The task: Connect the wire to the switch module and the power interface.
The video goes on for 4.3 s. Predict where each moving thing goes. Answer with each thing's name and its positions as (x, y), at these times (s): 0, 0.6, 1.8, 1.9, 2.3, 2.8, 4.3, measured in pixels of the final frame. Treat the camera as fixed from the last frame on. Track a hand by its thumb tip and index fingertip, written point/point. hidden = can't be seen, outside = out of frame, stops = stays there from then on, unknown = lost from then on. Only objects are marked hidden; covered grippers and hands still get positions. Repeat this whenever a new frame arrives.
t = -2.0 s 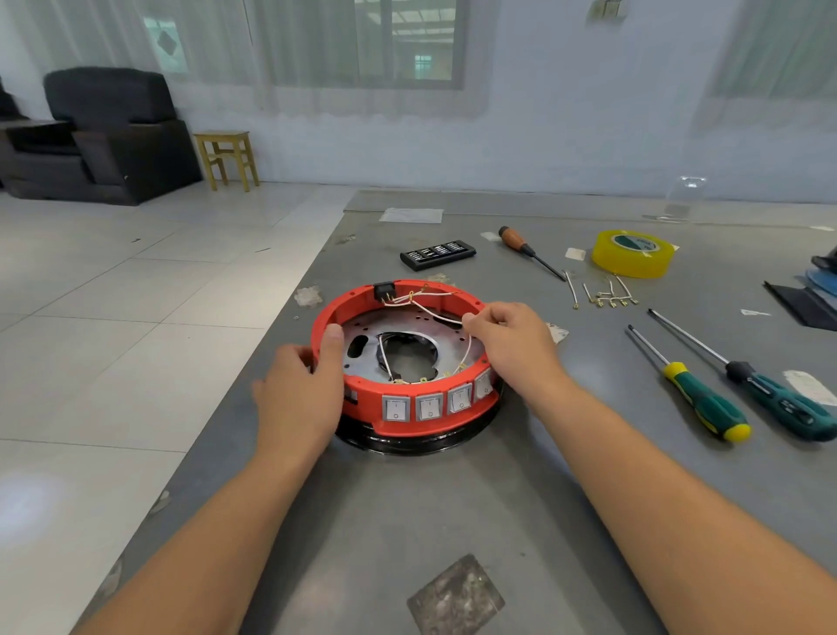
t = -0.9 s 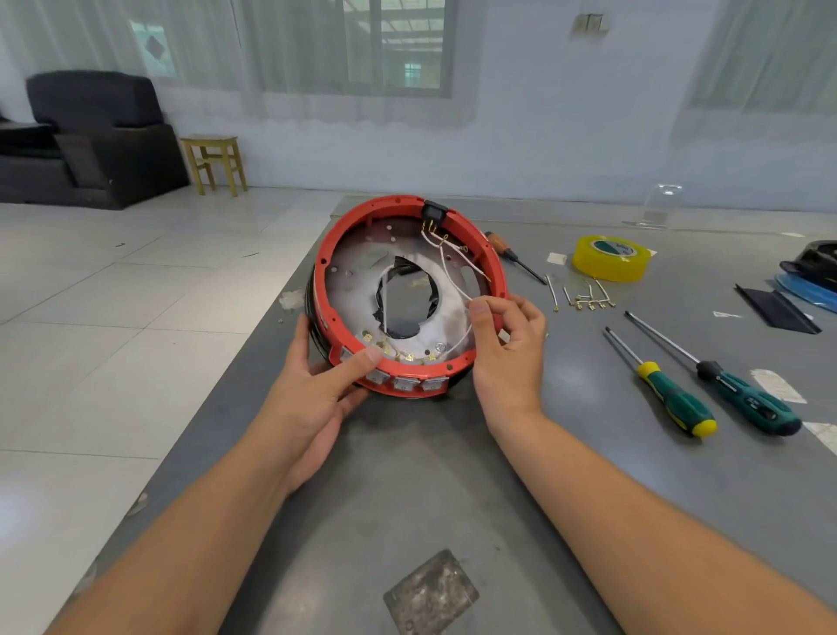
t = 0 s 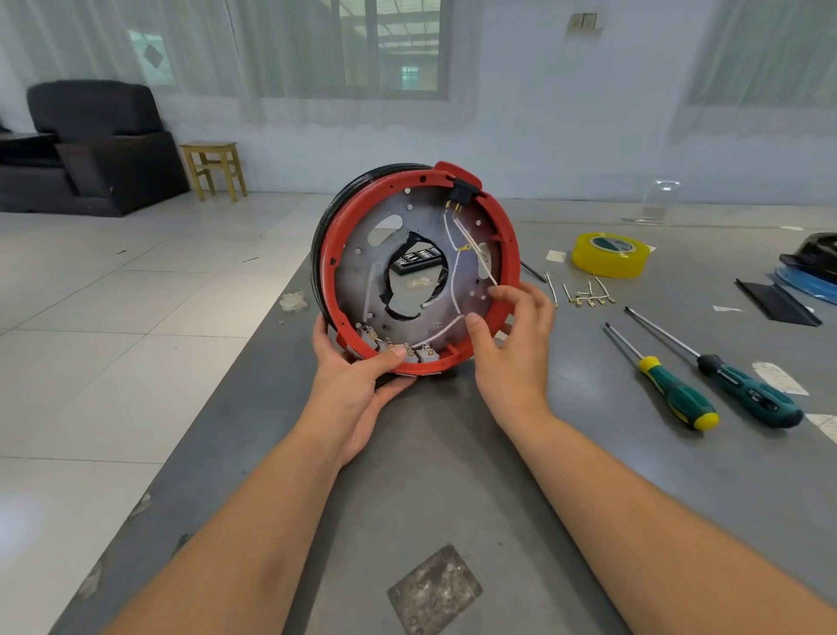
round red and black appliance housing: (416, 270) (435, 273) (434, 274) (432, 275) (436, 275) (440, 277) (449, 278)
white daisy-chain wire with several brass terminals: (411, 346) (411, 345) (421, 336) (413, 341) (412, 343) (430, 329) (422, 336)
left hand: (407, 355)/(347, 304) (412, 361)/(360, 298) (404, 355)/(357, 310) (403, 355)/(358, 311) (404, 356)/(357, 308) (408, 356)/(362, 301) (412, 360)/(365, 304)
right hand: (471, 316)/(485, 296) (428, 339)/(420, 336) (435, 327)/(426, 321) (429, 335)/(420, 326) (424, 340)/(415, 333) (443, 320)/(436, 321) (435, 329)/(434, 337)

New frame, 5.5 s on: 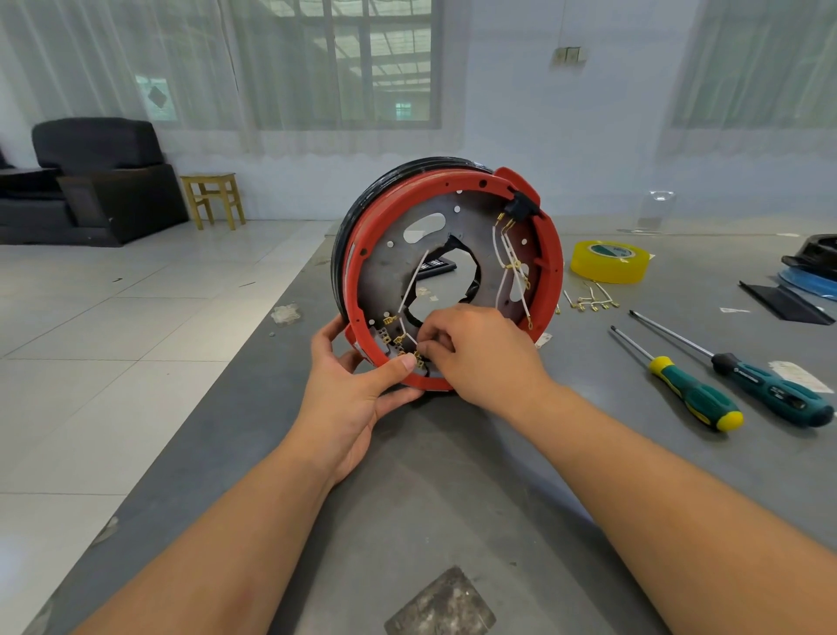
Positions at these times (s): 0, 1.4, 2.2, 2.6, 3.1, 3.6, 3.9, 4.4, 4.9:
left hand: (415, 365)/(361, 316) (409, 364)/(367, 323) (410, 366)/(367, 326) (410, 366)/(367, 325) (403, 346)/(371, 328) (409, 358)/(380, 335) stops
right hand: (420, 335)/(418, 337) (433, 324)/(423, 331) (426, 326)/(421, 329) (425, 331)/(422, 337) (432, 334)/(427, 336) (421, 335)/(417, 334) (425, 327)/(421, 329) (431, 331)/(427, 332) (432, 335)/(420, 332)

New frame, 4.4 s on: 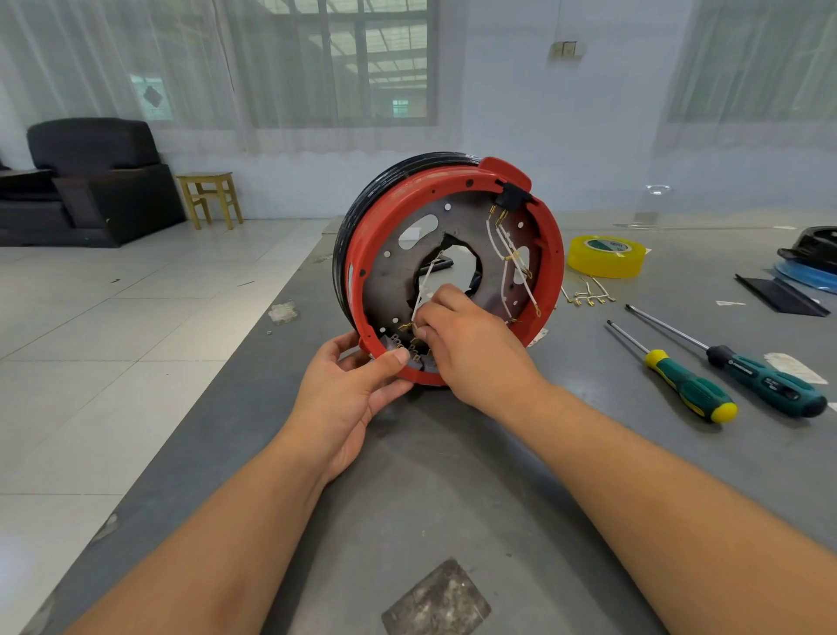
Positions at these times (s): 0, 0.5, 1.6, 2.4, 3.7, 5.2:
round red and black appliance housing: (449, 268) (447, 269) (458, 268) (458, 269) (454, 268) (425, 262)
left hand: (404, 354)/(375, 333) (404, 354)/(377, 333) (409, 355)/(367, 329) (407, 357)/(377, 326) (420, 375)/(382, 322) (405, 350)/(372, 330)
right hand: (426, 326)/(423, 328) (427, 331)/(416, 327) (408, 323)/(411, 327) (414, 319)/(415, 326) (420, 323)/(427, 327) (455, 342)/(442, 306)

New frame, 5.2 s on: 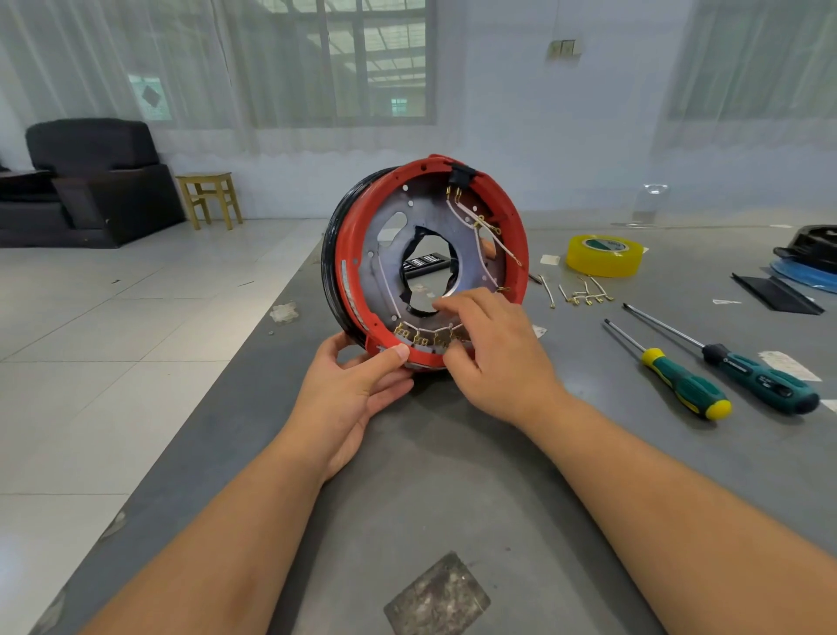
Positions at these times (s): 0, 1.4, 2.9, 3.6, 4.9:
round red and black appliance housing: (425, 263) (432, 265) (436, 278) (430, 348) (427, 349)
white daisy-chain wire with several brass terminals: (429, 330) (404, 318) (431, 337) (411, 354) (401, 330)
left hand: (406, 350)/(373, 330) (404, 336)/(386, 332) (379, 321)/(379, 343) (371, 337)/(349, 406) (413, 361)/(417, 340)
right hand: (454, 342)/(442, 307) (402, 360)/(417, 323) (430, 374)/(459, 332) (426, 384)/(451, 363) (444, 365)/(457, 361)

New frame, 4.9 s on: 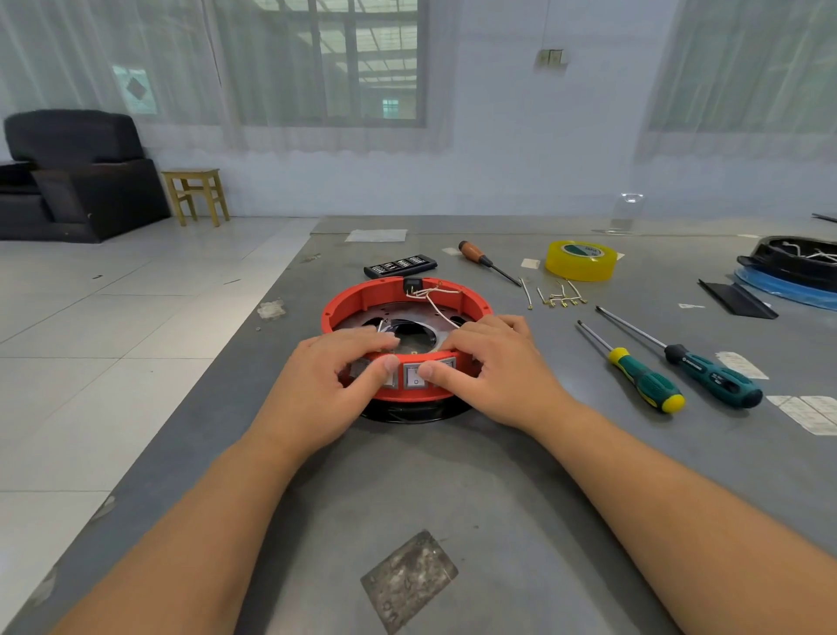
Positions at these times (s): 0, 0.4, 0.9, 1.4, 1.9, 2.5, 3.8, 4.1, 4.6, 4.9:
round red and black appliance housing: (407, 346) (405, 345) (407, 341) (406, 335) (410, 340) (413, 348) (407, 353) (402, 348) (409, 307) (415, 287)
white daisy-chain wire with several brass terminals: (383, 327) (381, 329) (417, 344) stops
short straight white wire with brass terminals: (527, 293) (527, 293) (527, 293) (522, 288) (525, 327) (524, 349) (507, 262) (458, 266) (474, 255) (468, 268)
left hand: (393, 356)/(397, 337) (379, 357)/(382, 342) (420, 366)/(425, 347) (418, 361)/(423, 345) (415, 369)/(427, 347) (419, 375)/(428, 355) (350, 324)/(303, 323) (348, 327)/(340, 357) (367, 319)/(342, 295) (381, 333)/(327, 284)
right hand: (422, 360)/(435, 357) (428, 363)/(431, 342) (526, 336)/(531, 327) (511, 311)/(520, 319) (529, 359)/(517, 371) (532, 363)/(535, 374) (482, 313)/(482, 317) (465, 315)/(462, 321) (470, 307)/(468, 309) (472, 307)/(472, 307)

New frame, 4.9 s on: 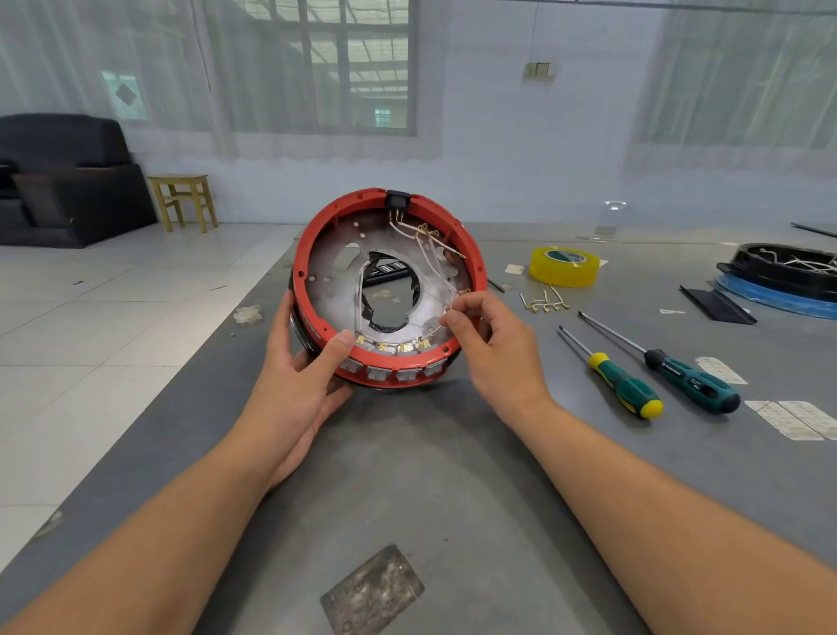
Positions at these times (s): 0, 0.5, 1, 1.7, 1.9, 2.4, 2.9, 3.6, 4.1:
round red and black appliance housing: (388, 289) (405, 279) (417, 281) stops
short straight white wire with brass terminals: (438, 268) (425, 241) (432, 299) (421, 296) (432, 296) (432, 294) (420, 298) (417, 299) (413, 302)
left hand: (353, 337)/(298, 287) (361, 364)/(319, 321) (371, 374)/(334, 322) stops
right hand: (448, 311)/(447, 310) (425, 300)/(425, 300) (404, 343)/(403, 342) (400, 342)/(407, 332) (400, 343)/(401, 330) (392, 341)/(406, 311) (386, 340)/(409, 309) (387, 346)/(400, 329) (386, 348)/(407, 337)

